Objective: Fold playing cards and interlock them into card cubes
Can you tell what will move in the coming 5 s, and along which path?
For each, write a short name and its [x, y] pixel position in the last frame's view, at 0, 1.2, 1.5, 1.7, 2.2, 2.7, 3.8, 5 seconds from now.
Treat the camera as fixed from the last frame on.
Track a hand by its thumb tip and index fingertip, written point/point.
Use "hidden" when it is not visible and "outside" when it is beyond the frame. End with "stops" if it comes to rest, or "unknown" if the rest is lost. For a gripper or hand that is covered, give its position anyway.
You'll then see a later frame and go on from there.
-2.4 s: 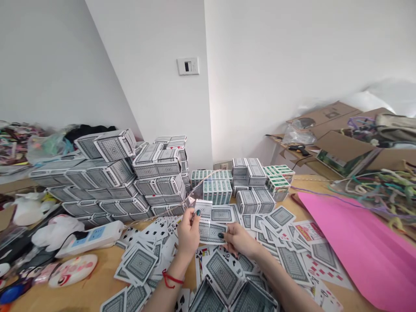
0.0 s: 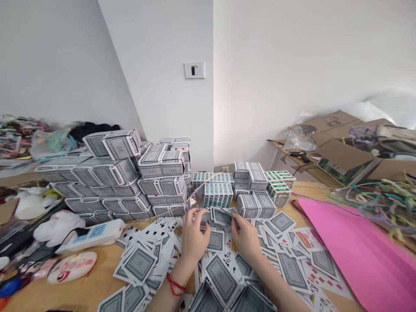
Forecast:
left hand: [206, 223]/[207, 211] [206, 218]/[209, 217] [209, 219]/[210, 219] [211, 221]/[209, 210] [211, 220]/[205, 228] [211, 220]/[212, 226] [206, 216]/[210, 213] [216, 221]/[218, 217]
right hand: [234, 221]/[229, 216] [229, 221]/[225, 219] [222, 225]/[221, 231] [224, 223]/[222, 226] [226, 222]/[224, 228] [228, 221]/[222, 223] [229, 218]/[225, 224] [227, 221]/[225, 230]

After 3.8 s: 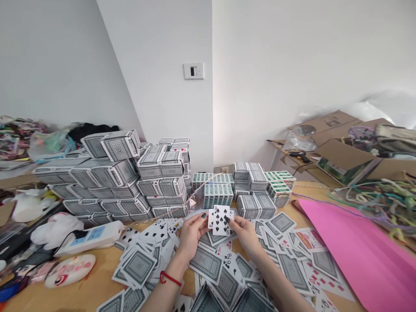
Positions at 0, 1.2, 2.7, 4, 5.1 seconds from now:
pair of spade playing cards with grey patterned backs: [221, 220] [221, 224] [220, 224] [213, 225] [216, 229]
left hand: [206, 217]/[210, 214] [216, 222]/[218, 218] [214, 223]/[216, 221] [205, 219]/[206, 226] [208, 224]/[210, 227]
right hand: [229, 219]/[225, 224] [227, 222]/[225, 231] [225, 224]/[229, 233] [222, 227]/[225, 238] [221, 230]/[223, 234]

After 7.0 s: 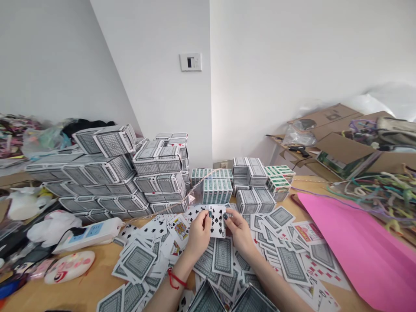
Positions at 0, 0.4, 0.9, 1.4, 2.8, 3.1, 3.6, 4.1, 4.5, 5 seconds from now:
pair of spade playing cards with grey patterned backs: [217, 221] [218, 225] [219, 227] [221, 235] [218, 229] [217, 216] [213, 225] [216, 226] [218, 222] [219, 225]
right hand: [224, 218]/[223, 214] [226, 215]/[227, 223] [225, 219]/[222, 217] [229, 217]/[224, 221] [227, 218]/[225, 224] [227, 216]/[226, 221] [219, 223]/[224, 233] [223, 219]/[223, 227] [225, 218]/[223, 220] [225, 220]/[224, 217]

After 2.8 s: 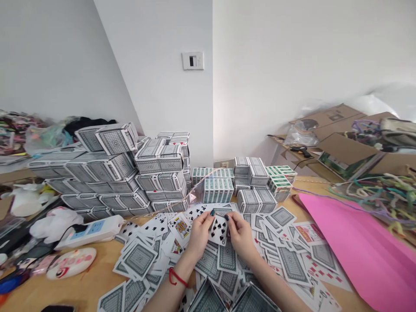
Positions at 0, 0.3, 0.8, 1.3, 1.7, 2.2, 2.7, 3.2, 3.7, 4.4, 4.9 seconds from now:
pair of spade playing cards with grey patterned backs: [219, 228] [218, 214] [214, 224] [216, 225] [219, 221] [220, 224] [217, 227] [218, 226] [216, 225] [213, 222] [219, 223]
left hand: [216, 217]/[217, 219] [214, 216]/[212, 218] [209, 214]/[211, 217] [209, 213]/[214, 213] [214, 218]/[217, 216] [213, 220]/[214, 219] [208, 220]/[213, 222] [215, 226]/[219, 215] [215, 220]/[212, 223] [207, 213]/[211, 212] [213, 218]/[220, 214]
right hand: [228, 217]/[226, 223] [228, 215]/[227, 220] [220, 222]/[224, 232] [224, 218]/[224, 226] [225, 217]/[224, 219] [226, 219]/[225, 216] [229, 215]/[222, 219] [223, 218]/[225, 226] [225, 224]/[218, 226] [218, 225]/[217, 216] [227, 220]/[222, 208]

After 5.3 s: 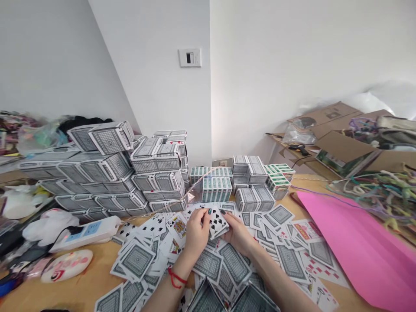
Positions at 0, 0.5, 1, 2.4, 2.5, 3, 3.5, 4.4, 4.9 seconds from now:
left hand: [207, 214]/[211, 214] [209, 217]/[212, 213] [206, 218]/[205, 212] [218, 233]/[215, 214] [219, 233]/[215, 214] [226, 236]/[222, 208] [220, 231]/[220, 210] [222, 234]/[221, 210] [227, 236]/[224, 210]
right hand: [223, 214]/[220, 217] [222, 215]/[214, 219] [228, 210]/[221, 213] [216, 225]/[218, 210] [216, 225]/[217, 211] [220, 218]/[219, 210] [222, 218]/[221, 209] [219, 221]/[218, 212] [220, 224]/[219, 216]

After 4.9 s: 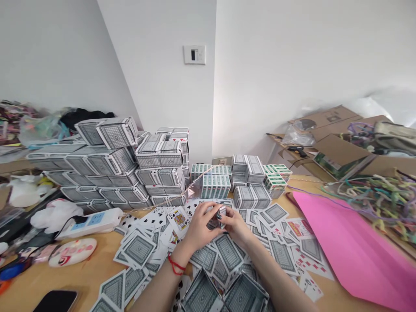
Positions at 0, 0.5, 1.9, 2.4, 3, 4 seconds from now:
left hand: [224, 230]/[223, 206] [210, 209]/[212, 209] [218, 229]/[219, 210] [217, 231]/[219, 211] [216, 229]/[219, 208] [211, 222]/[216, 203]
right hand: [218, 218]/[217, 212] [217, 222]/[219, 203] [219, 222]/[222, 200] [219, 222]/[223, 199] [223, 214]/[220, 199] [222, 210]/[218, 216]

